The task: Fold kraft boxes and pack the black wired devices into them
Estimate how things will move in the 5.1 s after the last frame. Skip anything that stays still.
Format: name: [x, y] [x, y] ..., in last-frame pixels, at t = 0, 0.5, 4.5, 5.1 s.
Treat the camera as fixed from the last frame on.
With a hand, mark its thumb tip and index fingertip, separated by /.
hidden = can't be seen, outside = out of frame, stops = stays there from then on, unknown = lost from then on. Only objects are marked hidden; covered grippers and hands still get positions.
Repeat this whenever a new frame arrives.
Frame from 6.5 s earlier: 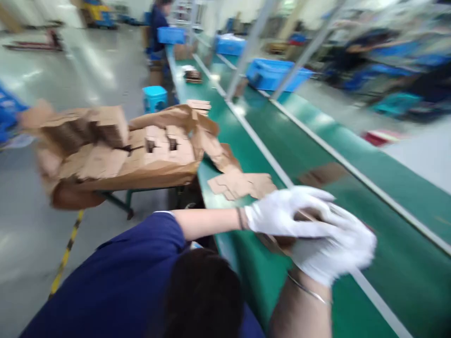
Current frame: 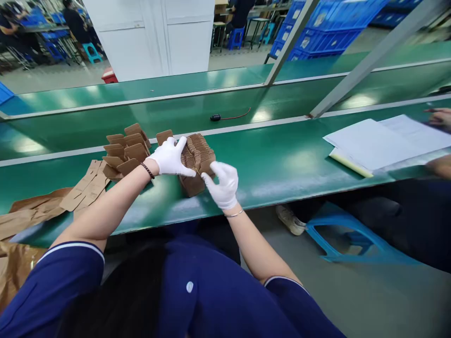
stack of flat kraft box blanks: [197, 163] [203, 165] [64, 198] [64, 198]
black wired device: [216, 117] [216, 117] [133, 132] [138, 130]
left hand: [196, 176]/[188, 140] [207, 173]/[197, 146] [19, 211]/outside [128, 126]/[130, 119]
right hand: [200, 174]/[206, 158] [210, 168]/[210, 171] [134, 133]/[136, 130] [144, 133]/[138, 122]

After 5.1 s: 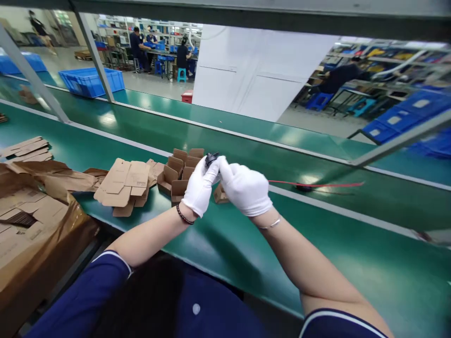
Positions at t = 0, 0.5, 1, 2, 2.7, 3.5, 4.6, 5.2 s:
black wired device: [211, 161] [229, 212] [219, 202] [229, 187] hidden hidden hidden hidden
black wired device: hidden [315, 198] [315, 198] [315, 198] [315, 198] hidden [247, 204] [244, 221]
small folded kraft box: [221, 194] [221, 194] [221, 194] [228, 191] [228, 170] [137, 121] stops
left hand: [216, 162]/[217, 154] [233, 215]/[231, 197] [219, 209]/[223, 196] [230, 205]/[218, 178] [224, 205]/[214, 184] [225, 207]/[221, 193] [230, 196]/[225, 193] [239, 222]/[222, 188]
right hand: [222, 171]/[220, 158] [241, 200]/[240, 198] [230, 218]/[230, 219] [231, 193]/[229, 187] [219, 177]/[222, 177] unknown

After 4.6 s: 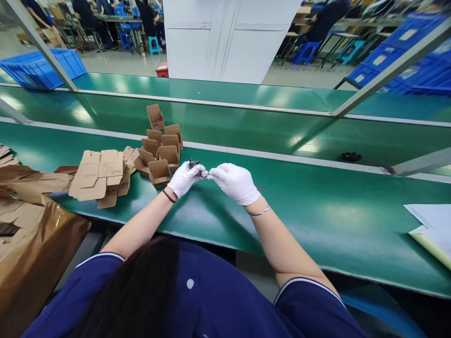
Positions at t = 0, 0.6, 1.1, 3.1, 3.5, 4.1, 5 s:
black wired device: [194, 166] [205, 183] [191, 172] hidden hidden [193, 131] hidden
black wired device: [350, 157] [350, 157] [350, 157] [350, 157] [350, 157] [245, 136] [193, 175]
small folded kraft box: [159, 173] [159, 173] [159, 173] [200, 158] [198, 144] [195, 127] [195, 127]
left hand: [202, 166]/[201, 165] [211, 189]/[199, 160] [202, 180]/[198, 160] [192, 203]/[191, 186] [193, 201]/[195, 189] [196, 198]/[198, 188] [195, 176]/[200, 168]
right hand: [209, 175]/[211, 174] [207, 166]/[206, 169] [207, 177]/[205, 178] [203, 168]/[203, 170] unknown

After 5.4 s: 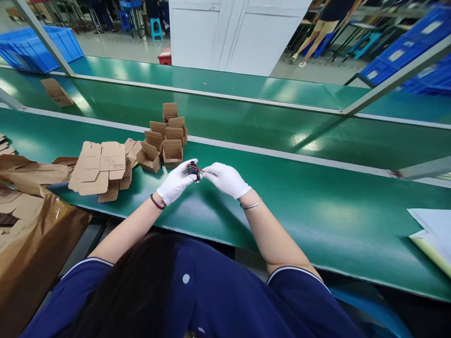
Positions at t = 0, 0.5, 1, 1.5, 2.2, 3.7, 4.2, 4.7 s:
black wired device: [193, 170] [198, 181] [187, 175] [189, 185] [186, 183] hidden hidden [215, 118]
small folded kraft box: [173, 153] [173, 153] [173, 153] [173, 153] [173, 153] [211, 132] [228, 109] [145, 112]
left hand: [199, 175]/[196, 159] [203, 190]/[202, 166] [196, 182]/[196, 169] [193, 191]/[202, 182] [197, 192]/[193, 177] [177, 181]/[182, 177] [185, 188]/[188, 186] [198, 185]/[201, 184]
right hand: [204, 174]/[201, 175] [201, 175]/[201, 176] [194, 180]/[196, 177] [191, 198]/[192, 161] [195, 177]/[192, 179] [216, 146]/[219, 145] [233, 116]/[232, 116] unknown

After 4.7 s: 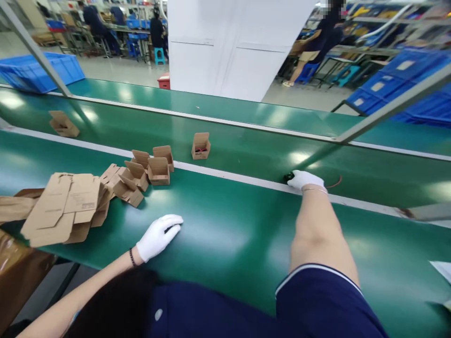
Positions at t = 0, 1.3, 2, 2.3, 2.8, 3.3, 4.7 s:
black wired device: hidden [149, 224] [141, 227] [134, 228] [140, 229] [143, 233] [150, 230]
left hand: [178, 226]/[183, 223] [166, 221]/[167, 203] [162, 222]/[157, 205] [153, 228]/[152, 203] [157, 231]/[161, 206] [147, 221]/[162, 212] unknown

